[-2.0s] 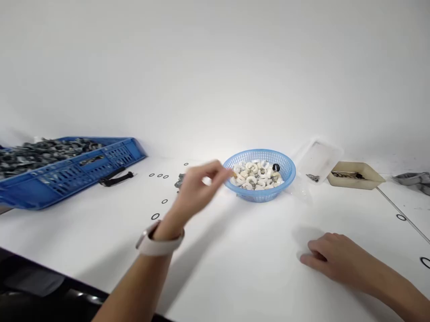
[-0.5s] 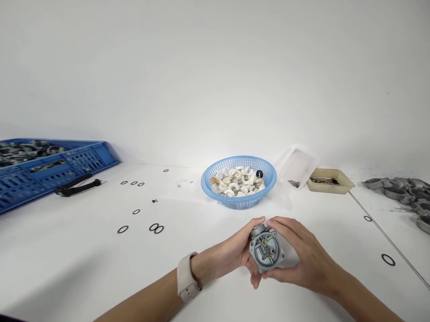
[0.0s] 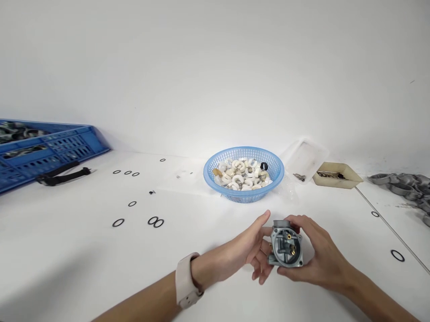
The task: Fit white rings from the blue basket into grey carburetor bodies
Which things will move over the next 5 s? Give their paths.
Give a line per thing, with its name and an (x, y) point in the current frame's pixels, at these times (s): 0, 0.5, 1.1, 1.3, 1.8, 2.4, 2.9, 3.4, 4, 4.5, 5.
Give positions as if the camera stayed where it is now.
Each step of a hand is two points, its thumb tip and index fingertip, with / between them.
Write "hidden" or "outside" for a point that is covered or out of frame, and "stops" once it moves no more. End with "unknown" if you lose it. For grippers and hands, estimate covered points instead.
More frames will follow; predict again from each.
grey carburetor body: (286, 245) (285, 233) (285, 234) (286, 236) (284, 239) (283, 241) (285, 239) (285, 240) (286, 238) (293, 241) (293, 241)
white plastic float ring: hidden hidden hidden hidden hidden hidden hidden (259, 164) (282, 179) (265, 213) (280, 233)
left hand: (269, 210)/(287, 254) (281, 249)/(277, 229) (283, 261)/(279, 219) (282, 256)/(278, 230) (284, 259)/(277, 235) (283, 258)/(276, 236) (281, 256)/(277, 234) (283, 260)/(276, 235) (279, 256)/(280, 229) (272, 218)/(270, 224) (280, 244)/(277, 235)
right hand: (280, 265)/(282, 225) (282, 246)/(283, 220) (293, 230)/(310, 241) (305, 216)/(320, 233) (251, 173)/(248, 169) (246, 170)/(248, 170) (257, 160)/(253, 158) (256, 168)/(261, 171) (283, 191)/(279, 188) (278, 232)/(269, 234) (287, 228)/(278, 211)

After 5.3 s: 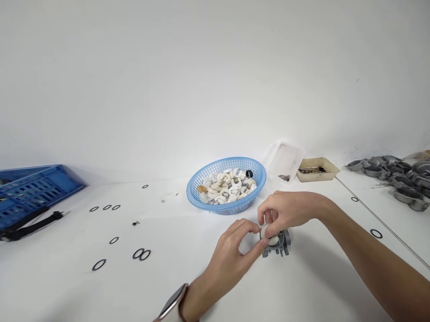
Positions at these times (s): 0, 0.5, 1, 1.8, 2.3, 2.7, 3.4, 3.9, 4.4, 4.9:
left hand: (262, 237)/(260, 237) (266, 243)/(264, 227) (270, 240)/(271, 229) (278, 251)/(271, 233) (279, 248)/(271, 234) (275, 244)/(270, 230) (273, 243)/(270, 233) stops
right hand: (267, 239)/(264, 231) (271, 224)/(266, 225) (272, 207)/(270, 205) (281, 178)/(283, 175) (284, 173)/(286, 176) (274, 209)/(276, 208) (276, 222)/(277, 224) (276, 220)/(279, 223) (277, 221)/(277, 229) (280, 233)/(279, 233)

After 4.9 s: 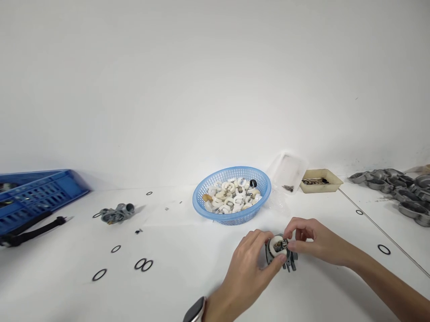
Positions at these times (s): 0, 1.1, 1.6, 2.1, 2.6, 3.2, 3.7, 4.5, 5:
grey carburetor body: (282, 251) (281, 251) (321, 198) (355, 197) (357, 197) stops
white plastic float ring: (277, 246) (279, 248) (322, 194) (358, 193) (360, 192) (361, 191) hidden hidden hidden
left hand: (281, 252)/(276, 245) (274, 248)/(279, 237) (272, 252)/(274, 243) (274, 261)/(279, 249) (274, 262)/(280, 251) (278, 271)/(284, 261) (279, 284)/(281, 280) (279, 286)/(279, 284) (278, 285)/(280, 283)
right hand: (288, 245)/(286, 245) (281, 270)/(269, 235) (315, 200)/(317, 189) (347, 193)/(355, 190) (351, 191)/(360, 188) (352, 190)/(362, 187) (356, 189)/(366, 189) (358, 189)/(370, 191) (357, 189)/(370, 195)

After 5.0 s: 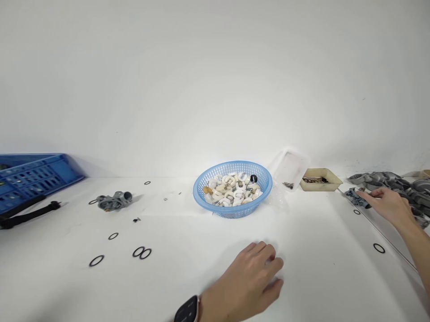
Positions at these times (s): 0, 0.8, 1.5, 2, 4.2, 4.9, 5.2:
grey carburetor body: (115, 201) (115, 201) (115, 201) (115, 201) hidden (247, 251) (261, 264)

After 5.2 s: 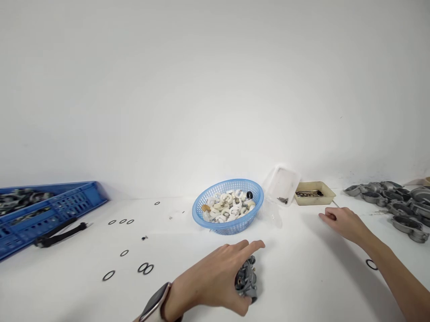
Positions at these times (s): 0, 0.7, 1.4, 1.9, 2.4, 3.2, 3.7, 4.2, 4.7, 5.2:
grey carburetor body: (246, 279) (245, 277) (238, 276) (240, 275) stops
white plastic float ring: hidden hidden hidden hidden hidden (247, 254) (242, 266) stops
left hand: (242, 305)/(263, 249) (247, 307)/(253, 260) (250, 308)/(256, 245) (256, 307)/(258, 246) (256, 307)/(257, 252) (253, 302)/(254, 260) (248, 291)/(250, 257) (251, 286)/(249, 264) stops
right hand: (323, 215)/(337, 220) (306, 213)/(322, 219) (232, 212)/(233, 206) (239, 201)/(241, 195) (219, 212)/(221, 206) (252, 243)/(258, 250) (251, 252)/(252, 256) (289, 199)/(288, 202) (285, 202)/(284, 203) (289, 199)/(285, 202)

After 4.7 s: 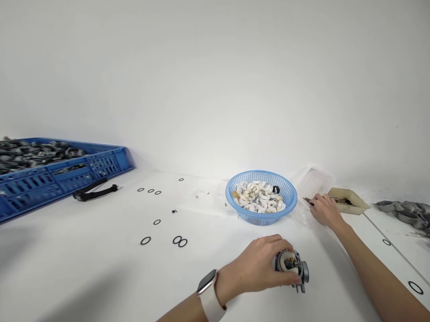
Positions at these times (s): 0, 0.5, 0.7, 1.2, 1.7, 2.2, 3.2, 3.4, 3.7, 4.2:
small metal pin: hidden hidden hidden (307, 247) (301, 252) (299, 253) (296, 255) (296, 257) hidden hidden
left hand: (302, 285)/(295, 259) (301, 283)/(295, 261) (300, 281)/(295, 261) (293, 276)/(291, 258) (293, 272)/(295, 259) (300, 273)/(301, 261) stops
right hand: (313, 204)/(309, 205) (317, 202)/(311, 204) (319, 200)/(313, 202) (310, 242)/(301, 234) (301, 250)/(295, 237) (299, 249)/(293, 238) (301, 253)/(292, 245) (306, 269)/(291, 252) stops

